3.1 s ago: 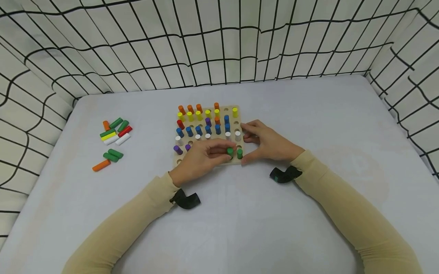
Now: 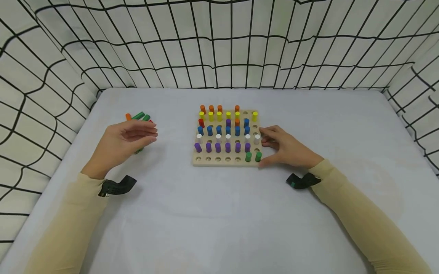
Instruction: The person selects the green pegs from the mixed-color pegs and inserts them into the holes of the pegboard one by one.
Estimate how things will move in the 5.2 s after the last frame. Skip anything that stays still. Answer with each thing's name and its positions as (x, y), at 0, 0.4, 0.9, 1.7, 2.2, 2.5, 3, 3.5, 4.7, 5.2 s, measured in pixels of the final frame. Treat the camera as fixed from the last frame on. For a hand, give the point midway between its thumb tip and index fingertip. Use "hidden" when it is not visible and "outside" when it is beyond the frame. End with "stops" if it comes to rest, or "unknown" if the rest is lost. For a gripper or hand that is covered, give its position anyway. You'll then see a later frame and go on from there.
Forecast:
green peg: (138, 145) (138, 145) (138, 145) (140, 143) (143, 143) (145, 143) (145, 142) (149, 137) (163, 139) (172, 140)
left hand: (148, 134) (131, 134) (127, 137) (132, 138) (136, 140) (142, 141) (142, 142) (145, 138) (159, 138) (167, 136)

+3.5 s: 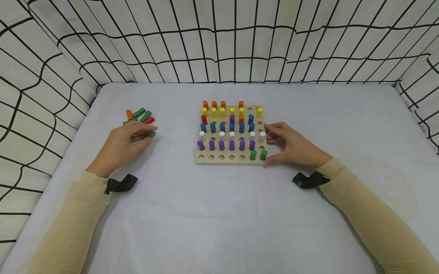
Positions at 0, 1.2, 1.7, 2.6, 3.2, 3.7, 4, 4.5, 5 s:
green peg: (150, 135) (165, 137) (173, 138) (206, 147) (223, 148) (240, 151) (243, 154) stops
left hand: (146, 136) (160, 136) (169, 135) (201, 142) (218, 145) (234, 149) (238, 152) stops

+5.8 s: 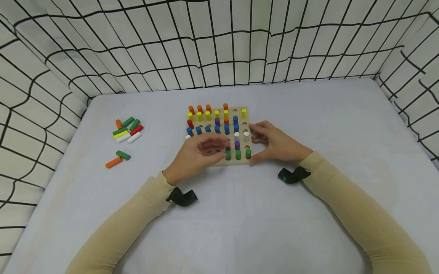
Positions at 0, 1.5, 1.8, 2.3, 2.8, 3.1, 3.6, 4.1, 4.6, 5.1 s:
left hand: (218, 149) (149, 133) (135, 131) (119, 136) (116, 145) (117, 147) (118, 147) (124, 148) (128, 149) (128, 152)

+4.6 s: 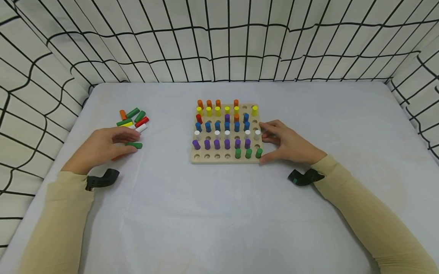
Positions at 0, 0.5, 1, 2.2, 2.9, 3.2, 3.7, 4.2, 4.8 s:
green peg: (135, 145) (136, 143) (139, 143) (150, 140) (164, 142) (169, 145) (179, 147) (188, 146) (196, 148)
left hand: (133, 143) (134, 145) (136, 145) (145, 142) (159, 144) (164, 146) (173, 147) (181, 147) (188, 148)

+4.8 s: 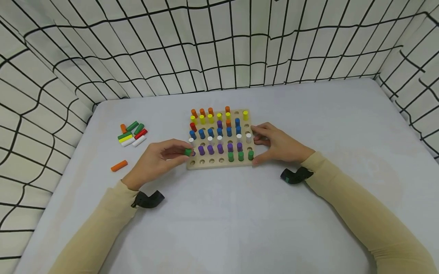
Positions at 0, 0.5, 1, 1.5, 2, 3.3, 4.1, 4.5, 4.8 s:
green peg: (188, 153) (197, 154) (208, 156) (214, 156) (219, 157) stops
left hand: (183, 154) (191, 156) (202, 157) (209, 156) (214, 158) (215, 158) (216, 157) (214, 156) (211, 154)

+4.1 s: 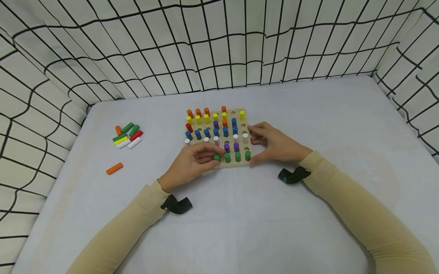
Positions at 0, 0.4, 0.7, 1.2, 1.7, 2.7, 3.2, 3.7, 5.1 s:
left hand: (212, 158) (210, 157) (207, 155) (191, 143) (162, 122) (111, 117) (111, 125) (112, 129) (111, 140)

